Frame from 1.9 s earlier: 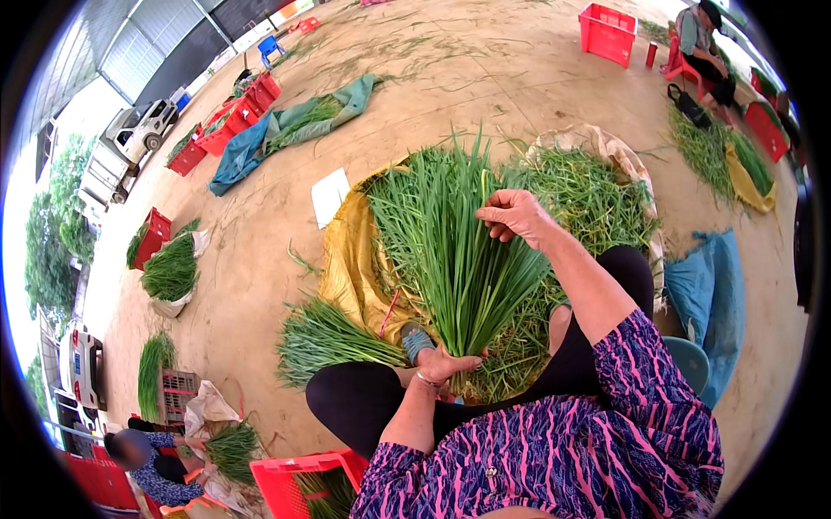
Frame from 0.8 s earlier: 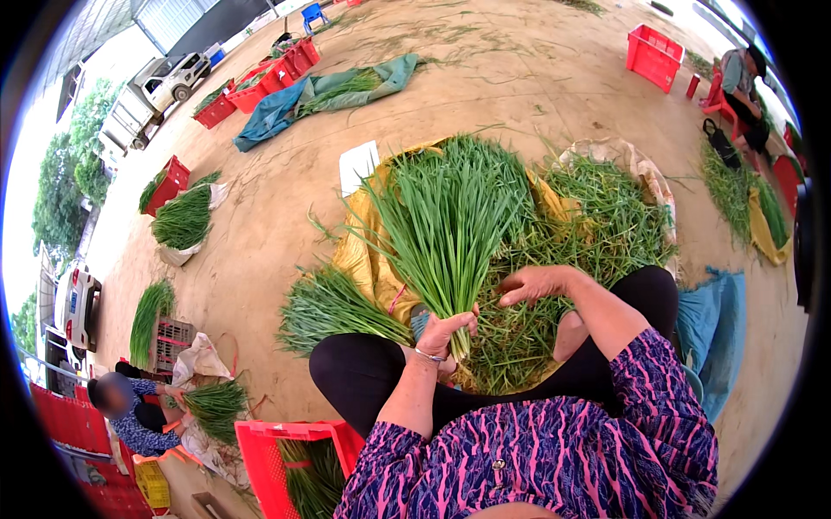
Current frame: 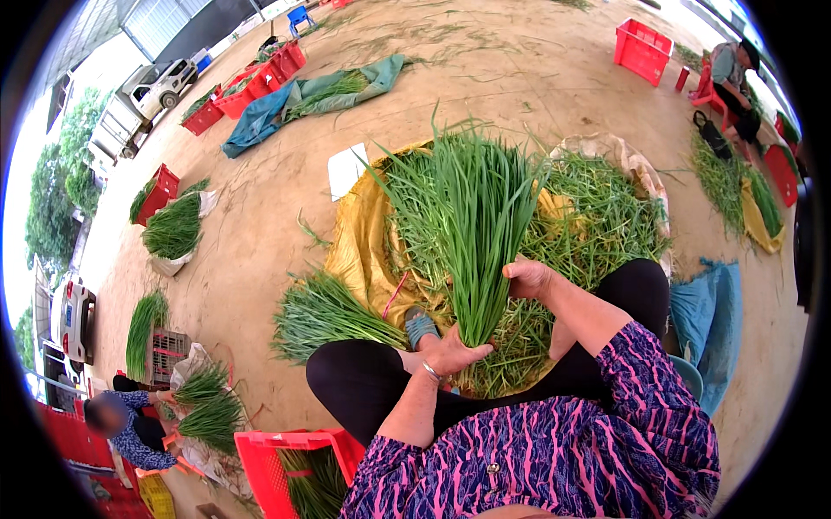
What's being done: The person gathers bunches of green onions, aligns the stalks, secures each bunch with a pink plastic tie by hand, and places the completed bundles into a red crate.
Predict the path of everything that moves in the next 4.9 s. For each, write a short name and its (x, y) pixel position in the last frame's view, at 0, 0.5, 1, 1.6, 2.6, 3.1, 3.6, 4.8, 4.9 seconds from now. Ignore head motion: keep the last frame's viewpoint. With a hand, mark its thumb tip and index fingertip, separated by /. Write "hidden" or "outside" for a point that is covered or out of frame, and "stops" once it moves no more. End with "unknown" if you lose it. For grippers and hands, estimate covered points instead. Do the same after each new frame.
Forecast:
bunch of green onions: (480, 240) (487, 234) (449, 253) (419, 266) (373, 397) (392, 409) (403, 411) (400, 417) (400, 417)
left hand: (489, 352)/(491, 332) (499, 360)/(500, 342) (478, 320)/(451, 274) (468, 299)/(461, 288) (371, 450)/(369, 415) (394, 479)/(405, 449) (396, 468)/(402, 458) stops
right hand: (505, 275)/(468, 263) (481, 289)/(461, 257) (459, 318)/(455, 293) (462, 341)/(469, 295) (476, 275)/(465, 257) (479, 265)/(480, 276) (471, 300)/(469, 313) (423, 372)/(417, 352) (423, 377)/(417, 352)

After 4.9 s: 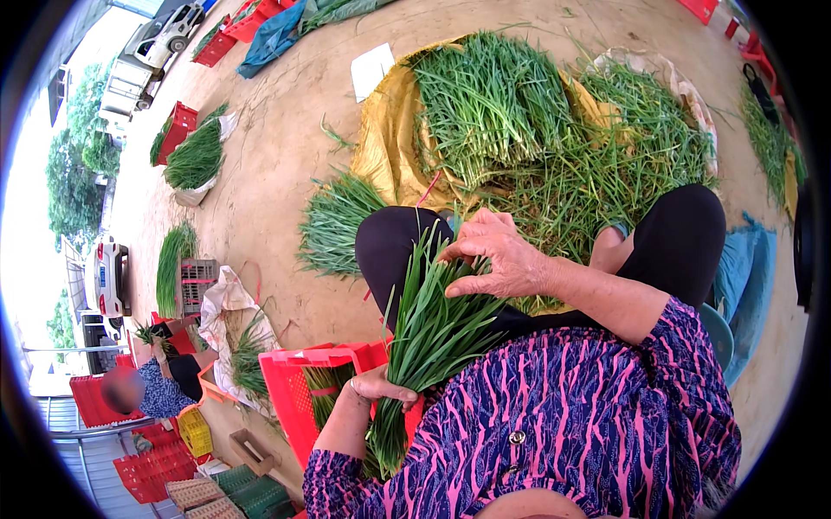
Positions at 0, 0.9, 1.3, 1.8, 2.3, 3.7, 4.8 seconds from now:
right hand: (453, 296)/(448, 265) (477, 191)/(491, 205) (532, 165)/(532, 161) (447, 249)/(444, 236) (437, 261)/(437, 253) (462, 237)/(452, 222) (450, 258)/(449, 246)

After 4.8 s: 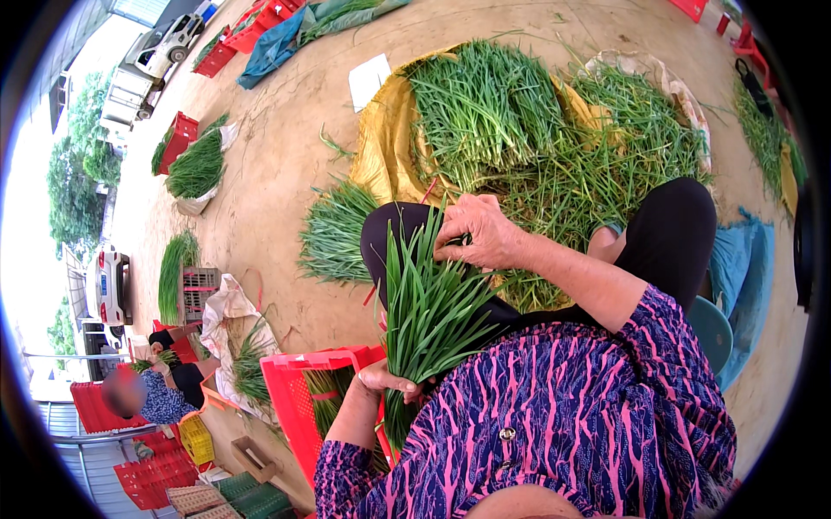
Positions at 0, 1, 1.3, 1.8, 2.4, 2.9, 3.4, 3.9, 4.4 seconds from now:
right hand: (445, 257)/(444, 246) (449, 267)/(461, 264) (478, 191)/(485, 207) (471, 251)/(473, 250) (451, 280)/(458, 273) (492, 189)/(488, 200) (462, 234)/(460, 233) (452, 266)/(454, 249) (470, 205)/(486, 208)

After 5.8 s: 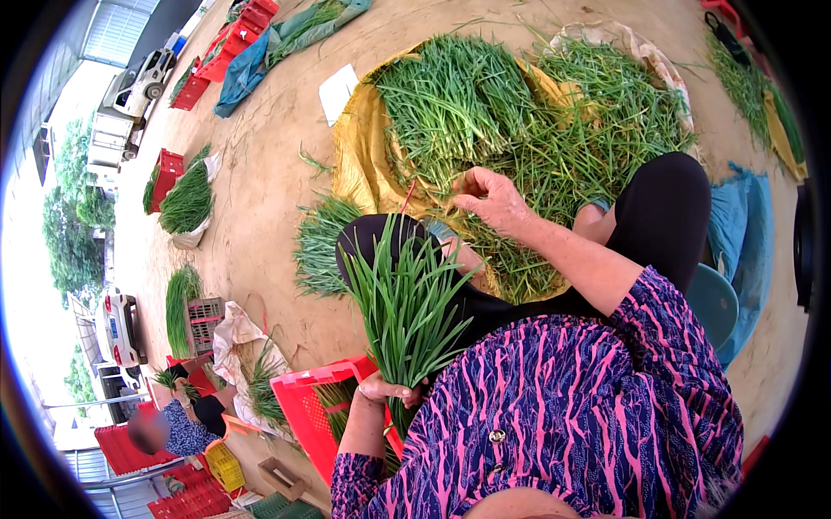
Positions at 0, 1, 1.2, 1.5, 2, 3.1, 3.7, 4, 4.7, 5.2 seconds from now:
right hand: (456, 191)/(463, 199) (451, 251)/(445, 254) (447, 260)/(444, 262) (448, 269)/(444, 267) (439, 265)/(441, 267) (452, 243)/(471, 245) (457, 233)/(469, 241) (460, 220)/(472, 231) (478, 244)/(495, 258) (473, 247)/(490, 264)

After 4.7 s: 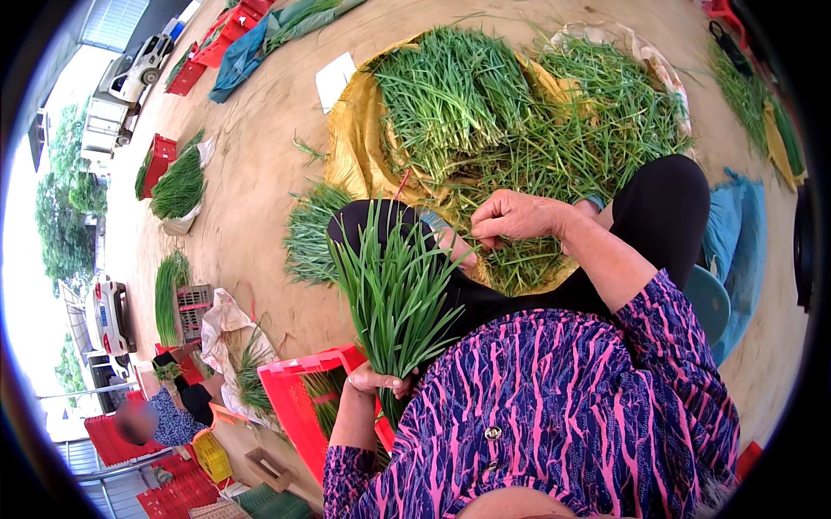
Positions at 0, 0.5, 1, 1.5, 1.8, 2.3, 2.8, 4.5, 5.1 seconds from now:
bunch of green onions: (395, 320) (401, 324) (405, 325) (407, 324) (406, 323) (405, 323) (402, 324) (404, 323) (413, 324)
left hand: (395, 384)/(415, 369) (398, 385)/(417, 371) (407, 385)/(420, 369) (408, 386)/(420, 368) (407, 385)/(419, 368) (407, 386)/(418, 368) (406, 386)/(418, 367) (404, 386)/(420, 368) (423, 380)/(425, 354)
right hand: (472, 233)/(489, 248) (467, 236)/(484, 254) (424, 279)/(423, 276) (434, 291)/(442, 275) (434, 298)/(432, 273) (424, 301)/(423, 287) (421, 301)/(416, 287) (430, 275)/(428, 278) (413, 239)/(406, 237)

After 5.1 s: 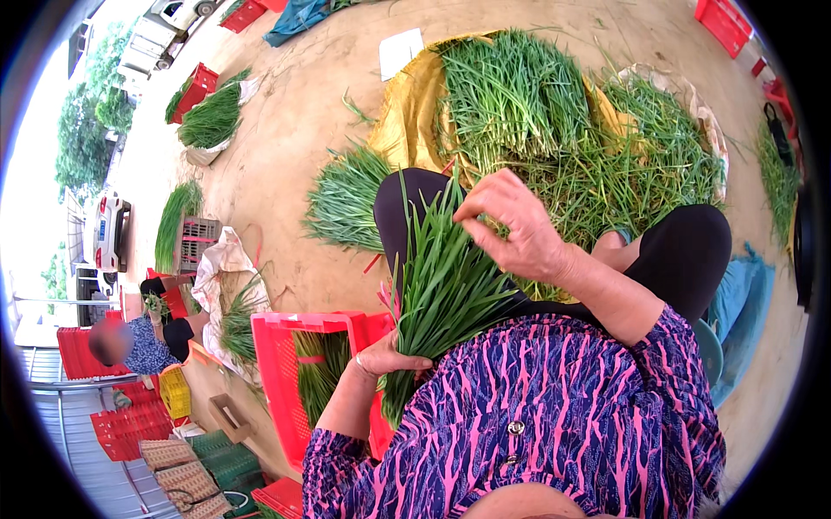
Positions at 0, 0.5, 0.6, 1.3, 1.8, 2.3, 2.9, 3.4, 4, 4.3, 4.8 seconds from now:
bunch of green onions: (435, 305) (411, 276) (424, 273) (453, 269) (456, 267) (454, 267) (457, 265) (462, 265) stops
left hand: (431, 364)/(438, 338) (424, 338)/(409, 319) (431, 329)/(411, 304) (436, 318)/(420, 290) (437, 318)/(422, 296) (435, 319)/(419, 288) stops
right hand: (475, 219)/(471, 214) (535, 156)/(527, 148) (550, 150)/(541, 142) (497, 283)/(494, 259) (484, 263)/(476, 271) (596, 160)/(597, 149) (581, 209)/(577, 210) (561, 218)/(571, 232) (542, 215)/(540, 210) (539, 219)/(538, 215) (600, 156)/(598, 167)

